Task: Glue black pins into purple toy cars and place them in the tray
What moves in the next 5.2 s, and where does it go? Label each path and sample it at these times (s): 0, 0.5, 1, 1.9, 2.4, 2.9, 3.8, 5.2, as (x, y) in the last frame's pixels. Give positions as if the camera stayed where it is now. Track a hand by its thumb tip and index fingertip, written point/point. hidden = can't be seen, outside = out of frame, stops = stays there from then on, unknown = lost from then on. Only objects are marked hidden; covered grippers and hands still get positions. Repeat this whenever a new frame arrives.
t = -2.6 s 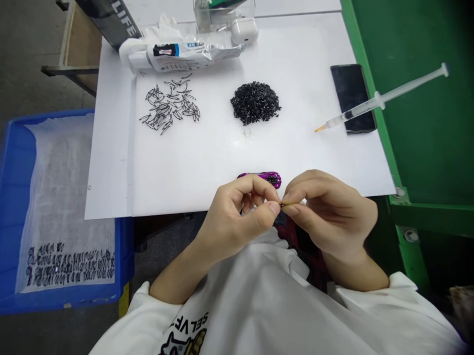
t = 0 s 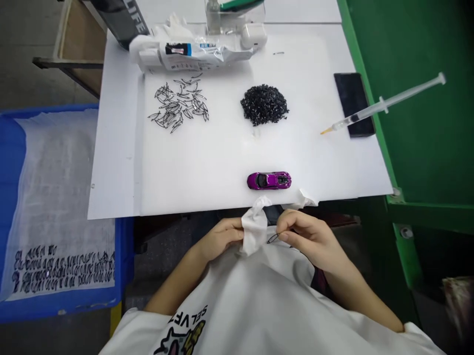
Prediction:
purple toy car: (269, 180) (269, 180) (269, 180) (271, 175) (270, 176) (271, 177) (270, 179) outside
white tissue: (254, 227) (258, 219) (254, 214) stops
thin black window trim: (273, 238) (268, 228) (324, 195) (284, 163) (277, 168) (276, 170) hidden hidden
left hand: (251, 228)/(257, 235) (273, 231)/(266, 227) (254, 230)/(252, 219) (270, 170)/(274, 161) (263, 169)/(267, 168) (259, 174)/(267, 171) (260, 185)/(266, 167) unknown
right hand: (278, 231)/(277, 234) (273, 226)/(270, 228) (331, 192)/(337, 194) (293, 159)/(293, 158) (298, 157)/(294, 150) (304, 153)/(296, 152) (304, 165)/(295, 164) unknown

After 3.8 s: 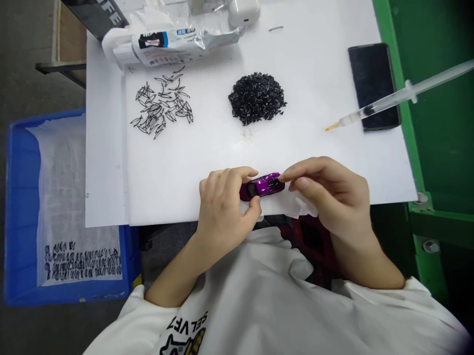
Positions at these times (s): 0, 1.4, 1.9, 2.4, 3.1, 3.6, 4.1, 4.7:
purple toy car: hidden outside outside outside outside outside hidden (252, 180)
glue syringe: (409, 93) (409, 93) (409, 93) (409, 93) (409, 93) (409, 93) (402, 96) (394, 99)

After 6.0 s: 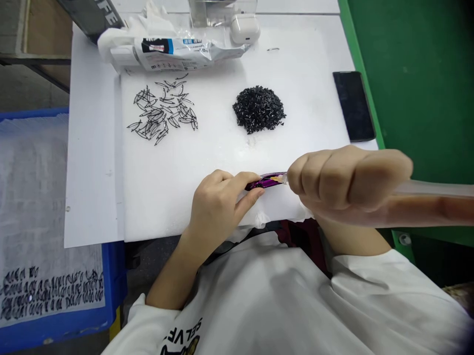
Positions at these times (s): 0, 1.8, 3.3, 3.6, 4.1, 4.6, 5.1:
glue syringe: (385, 186) (400, 202) (374, 102) stops
small black pin: hidden hidden hidden (282, 121) (283, 143) (281, 143) (270, 180)

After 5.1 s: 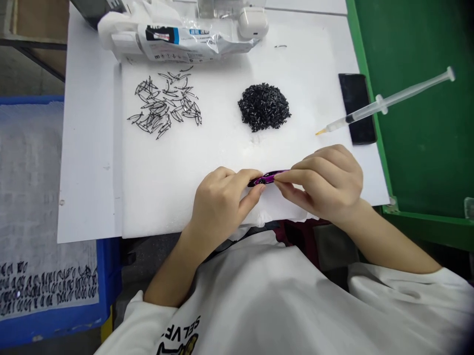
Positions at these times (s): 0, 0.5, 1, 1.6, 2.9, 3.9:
purple toy car: (268, 177) (269, 177) (268, 178) (269, 193) stops
white tissue: (244, 230) (244, 230) (244, 230) hidden (251, 251) (261, 235)
thin black window trim: hidden hidden hidden hidden (273, 274) (267, 249)
left hand: (263, 184)/(259, 175) (261, 184)/(259, 177) (262, 184)/(261, 176) (275, 253)/(278, 247) (246, 245)/(244, 250) (271, 248)/(259, 250)
right hand: (277, 180)/(277, 183) (271, 182)/(268, 182) (277, 180)/(269, 190) (286, 202)/(278, 182) (281, 262)/(275, 273) (270, 244)/(269, 246)

